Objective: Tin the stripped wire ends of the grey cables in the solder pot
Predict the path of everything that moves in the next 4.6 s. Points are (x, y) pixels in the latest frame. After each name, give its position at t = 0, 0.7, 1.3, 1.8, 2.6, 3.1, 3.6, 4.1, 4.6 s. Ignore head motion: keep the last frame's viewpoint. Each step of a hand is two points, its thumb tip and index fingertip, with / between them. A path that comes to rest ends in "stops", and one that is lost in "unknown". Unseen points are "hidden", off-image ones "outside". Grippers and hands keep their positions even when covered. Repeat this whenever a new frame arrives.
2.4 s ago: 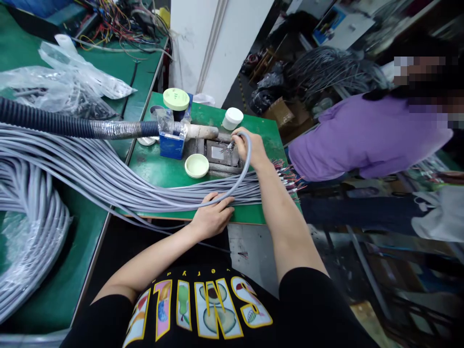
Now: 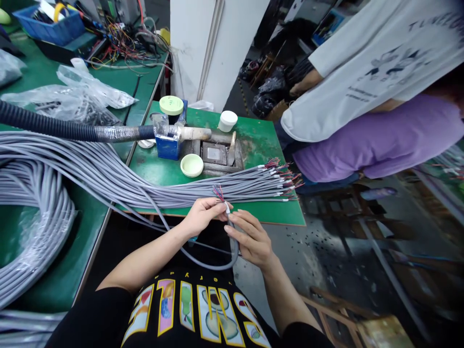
left hand: (228, 204)/(232, 209) (229, 205)/(230, 209) (231, 206)/(226, 215) (228, 203)/(224, 209) (221, 196)/(215, 197) (218, 194)/(216, 198) (215, 199)/(214, 198) stops
right hand: (239, 235)/(225, 230) (238, 232)/(226, 228) (225, 219)/(226, 230) (226, 215)/(224, 224) (224, 217)/(221, 224) (221, 221)/(218, 229) (217, 222)/(215, 231) stops

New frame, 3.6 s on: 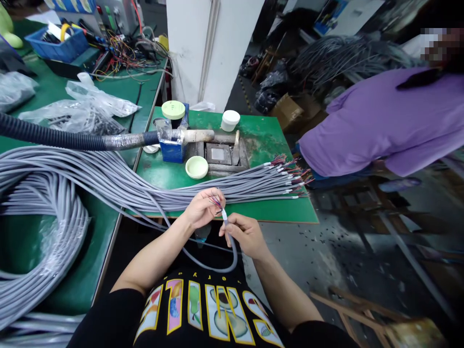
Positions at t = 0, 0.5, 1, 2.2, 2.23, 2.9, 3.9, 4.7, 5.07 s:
grey cable with stripped end: (216, 271) (216, 271) (218, 273) (209, 241) (210, 242) (214, 241) (212, 239) (205, 235) (205, 236)
left hand: (221, 201)/(220, 200) (220, 202)/(220, 201) (220, 204)/(220, 202) (220, 191)/(218, 193) (220, 191)/(217, 193) (215, 188)/(213, 181) (196, 180)/(202, 182) (194, 179)/(198, 179) (196, 177)/(197, 177)
right hand: (224, 223)/(224, 233) (224, 223)/(224, 233) (224, 223)/(225, 232) (224, 192)/(219, 192) (223, 192)/(218, 193) (225, 182)/(224, 186) (206, 179)/(207, 180) (201, 174)/(203, 179) (202, 171)/(205, 179)

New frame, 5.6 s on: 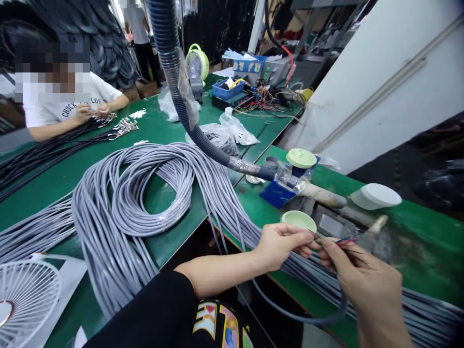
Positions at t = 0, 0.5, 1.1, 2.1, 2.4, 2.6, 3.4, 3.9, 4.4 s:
grey cable with stripped end: (304, 320) (321, 318) (295, 302) (315, 306) (313, 307) (312, 306) (317, 317) outside (270, 319)
left hand: (318, 236)/(316, 237) (329, 269)/(328, 273) (326, 270)/(319, 269) (328, 271)/(318, 267) (329, 270)/(318, 267) (329, 270)/(318, 268) (328, 270)/(318, 267) (333, 269)/(324, 265) (321, 294)/(316, 290)
right hand: (322, 241)/(324, 243) (326, 221)/(334, 233) (303, 217)/(308, 226) (357, 226)/(361, 235) (351, 227)/(355, 234) (348, 227)/(352, 234) (385, 258)/(383, 257) outside outside/(290, 341)

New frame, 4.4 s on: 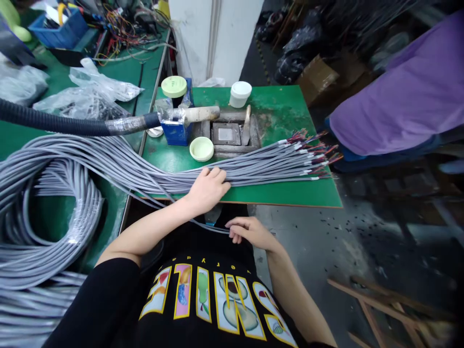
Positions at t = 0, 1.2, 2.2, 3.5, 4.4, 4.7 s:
grey cable with stripped end: (203, 224) (203, 224) (203, 224) (225, 233) (222, 227) (223, 228)
bundle of grey cables: (156, 182) (167, 177) (157, 171) stops
left hand: (227, 188)/(224, 188) (230, 176)/(232, 162) (239, 209)/(244, 198) (249, 198)/(253, 200) (232, 176)/(225, 174) (230, 174)/(223, 177)
right hand: (229, 228)/(226, 229) (268, 179)/(273, 167) (262, 198)/(258, 197) (243, 217)/(237, 223) (232, 197)/(227, 203) (232, 196)/(229, 204)

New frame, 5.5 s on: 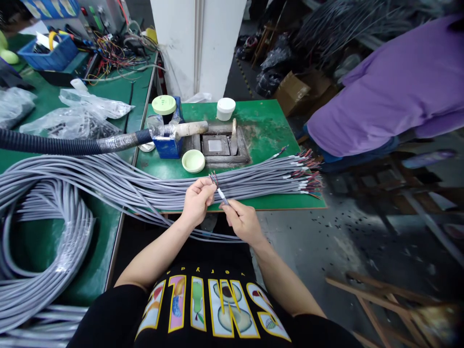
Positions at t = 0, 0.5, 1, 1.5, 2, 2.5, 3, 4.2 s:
grey cable with stripped end: (218, 239) (217, 239) (217, 239) (214, 240) (216, 259) (213, 234) (225, 217) (231, 207)
left hand: (217, 185)/(210, 187) (217, 184)/(210, 192) (219, 185)/(214, 185) (218, 184)/(217, 184) (230, 203)/(231, 206) (209, 192)/(210, 192) (215, 192)/(210, 195) (216, 192)/(211, 194)
right hand: (224, 206)/(224, 216) (225, 205)/(228, 218) (222, 205)/(224, 216) (220, 206)/(223, 215) (226, 196)/(223, 202) (218, 194)/(219, 194) (208, 154)/(216, 162) (209, 143)/(213, 145)

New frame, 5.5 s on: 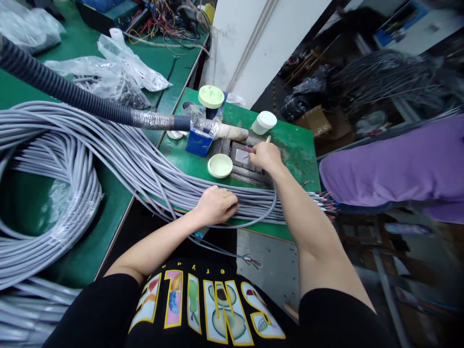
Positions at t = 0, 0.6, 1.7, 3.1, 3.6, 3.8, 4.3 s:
grey cable with stripped end: (250, 223) (239, 249) (224, 254) (226, 248) (225, 247) (226, 247) (232, 251)
left hand: (239, 205)/(231, 206) (243, 198)/(238, 195) (246, 204)/(249, 196) (257, 229)/(249, 226) (258, 231)/(249, 228) (257, 229)/(248, 225) (251, 208)/(244, 207)
right hand: (252, 155)/(253, 155) (251, 182)/(254, 193) (244, 208)/(244, 187) (271, 203)/(268, 206) (280, 192)/(273, 201) (261, 206)/(258, 209) (264, 205)/(258, 197)

